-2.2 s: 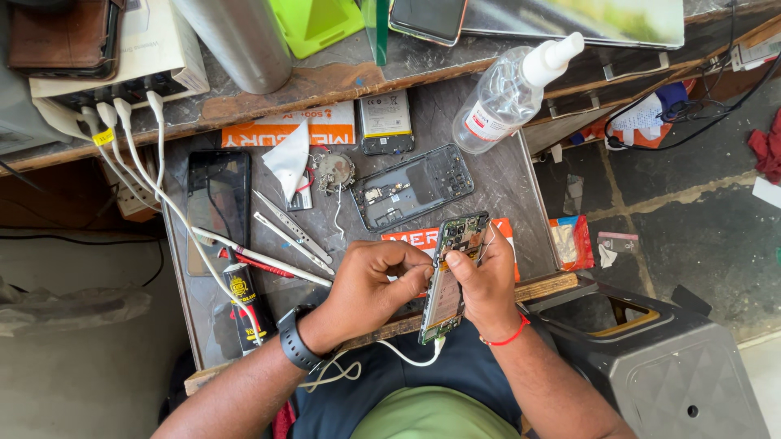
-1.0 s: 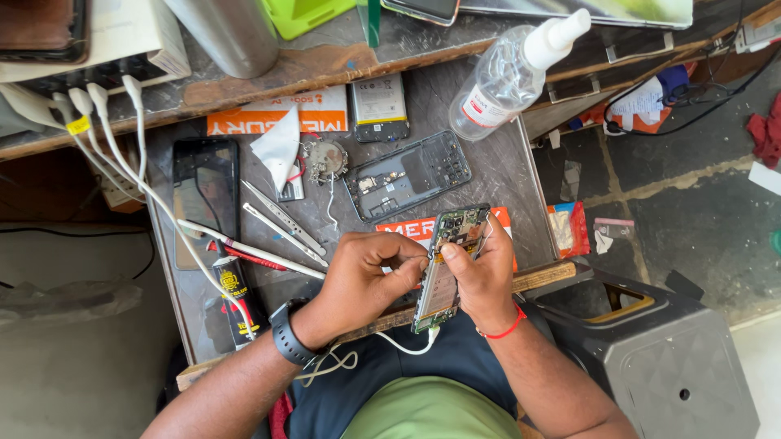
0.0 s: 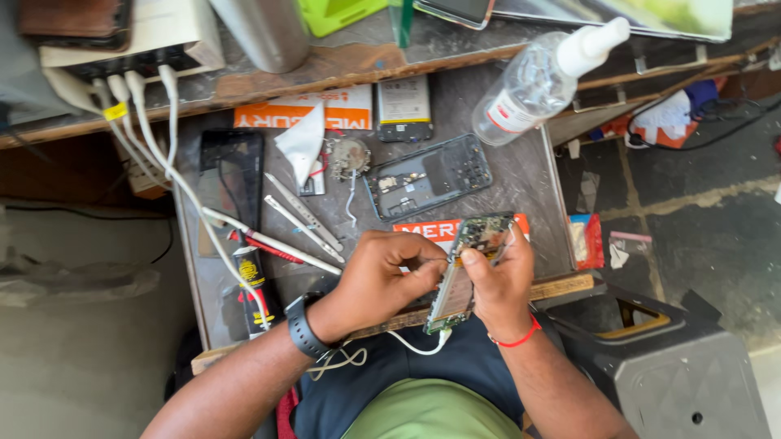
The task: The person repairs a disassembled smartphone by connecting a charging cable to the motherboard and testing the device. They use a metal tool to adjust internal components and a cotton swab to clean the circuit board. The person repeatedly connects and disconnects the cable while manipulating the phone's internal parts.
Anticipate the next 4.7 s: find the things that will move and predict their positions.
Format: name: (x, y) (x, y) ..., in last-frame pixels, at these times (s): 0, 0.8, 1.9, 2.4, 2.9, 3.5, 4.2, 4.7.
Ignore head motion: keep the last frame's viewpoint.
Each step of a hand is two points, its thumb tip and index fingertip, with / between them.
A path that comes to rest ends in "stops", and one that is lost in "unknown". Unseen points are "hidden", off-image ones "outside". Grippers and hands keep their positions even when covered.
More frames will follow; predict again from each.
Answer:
disassembled smartphone: (465, 273) (464, 273) (462, 243) (462, 235) (463, 233) (471, 221) (468, 201) (472, 201)
small circuit board piece: (399, 182) (399, 182) hidden (400, 176) hidden hidden (440, 253) (441, 255)
left hand: (437, 265)/(439, 266) (436, 271)/(437, 267) (396, 185)/(392, 180) (394, 191)/(398, 187) (385, 179)/(384, 171) (395, 196)/(406, 179) (421, 247)/(426, 237) (431, 253)/(420, 231)
right hand: (468, 252)/(473, 230) (469, 257)/(477, 234) (481, 233)/(474, 197) (487, 236)/(479, 186) (488, 231)/(481, 187) (496, 238)/(491, 178) (467, 259)/(475, 177) (462, 268)/(484, 175)

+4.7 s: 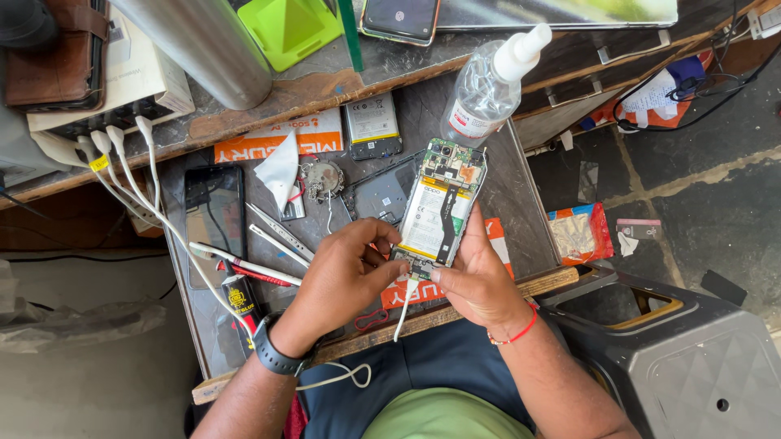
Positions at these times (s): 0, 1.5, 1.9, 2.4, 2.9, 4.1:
disassembled smartphone: (439, 210) (450, 207) (449, 208) (457, 205) (454, 207) (451, 214)
left hand: (405, 264)/(392, 244) (404, 269)/(401, 232) (408, 271)/(404, 233) (406, 270)/(408, 231) (410, 280)/(413, 227) (400, 283)/(418, 255)

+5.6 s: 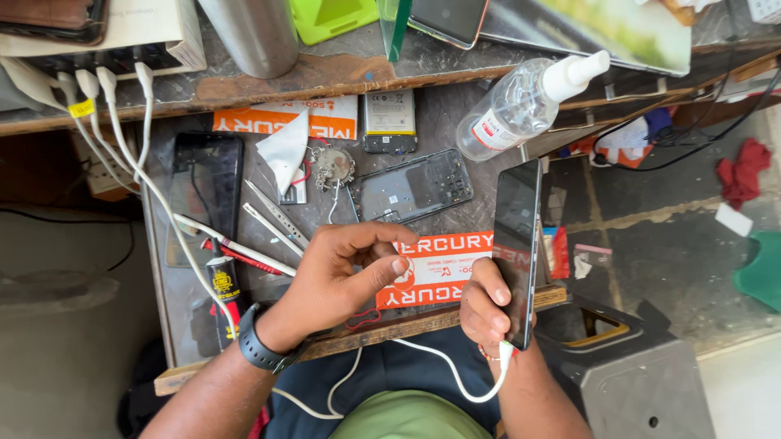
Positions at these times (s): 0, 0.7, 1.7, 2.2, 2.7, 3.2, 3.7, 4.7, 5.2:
disassembled smartphone: (517, 252) (451, 262) (421, 252) (417, 248) (418, 245) (417, 245) (417, 245) (416, 248) (507, 262)
left hand: (403, 264)/(411, 245) (399, 252)/(411, 253) (385, 241)/(389, 249) (382, 235)/(388, 245) (382, 234)/(388, 244) (383, 233)/(389, 243) (384, 234)/(390, 244) (386, 235)/(392, 245) (392, 241)/(400, 248)
right hand: (522, 296)/(503, 297) (458, 325)/(462, 220) (408, 313)/(453, 214) (403, 309)/(446, 208) (405, 307)/(448, 206) (404, 307)/(447, 207) (404, 307)/(447, 206) (408, 312)/(445, 205) (510, 306)/(502, 308)

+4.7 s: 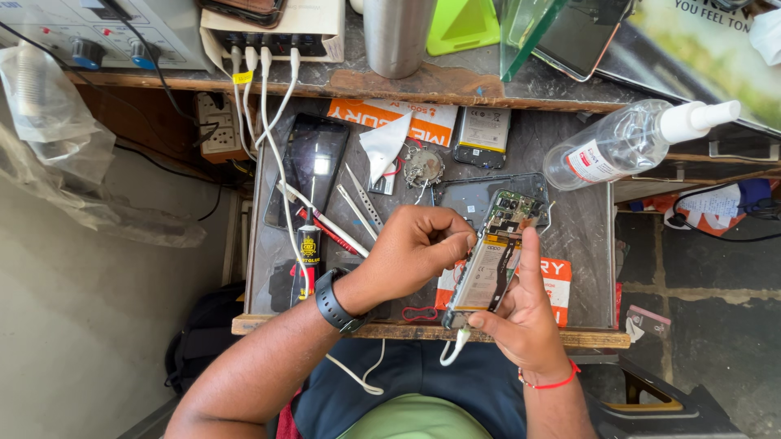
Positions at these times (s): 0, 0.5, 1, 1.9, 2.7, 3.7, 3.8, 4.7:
disassembled smartphone: (491, 260) (581, 293) (597, 302) (517, 244) (586, 268) (575, 251) (574, 249) (555, 237)
white charging cable: (445, 360) (445, 360) (445, 360) (445, 360) (447, 336) (438, 359) stops
left hand: (471, 239)/(472, 250) (475, 246)/(479, 255) (474, 248)/(477, 256) (480, 253)/(492, 222) (492, 286)/(489, 264) (495, 268)/(500, 217) (501, 297)/(520, 249) (490, 281)/(509, 271)
right hand: (472, 318)/(526, 225) (578, 337)/(568, 336) (598, 347)/(588, 349) (480, 293)/(577, 236) (526, 283)/(590, 254) (532, 273)/(578, 241) (526, 270)/(566, 239) (530, 270)/(550, 230)

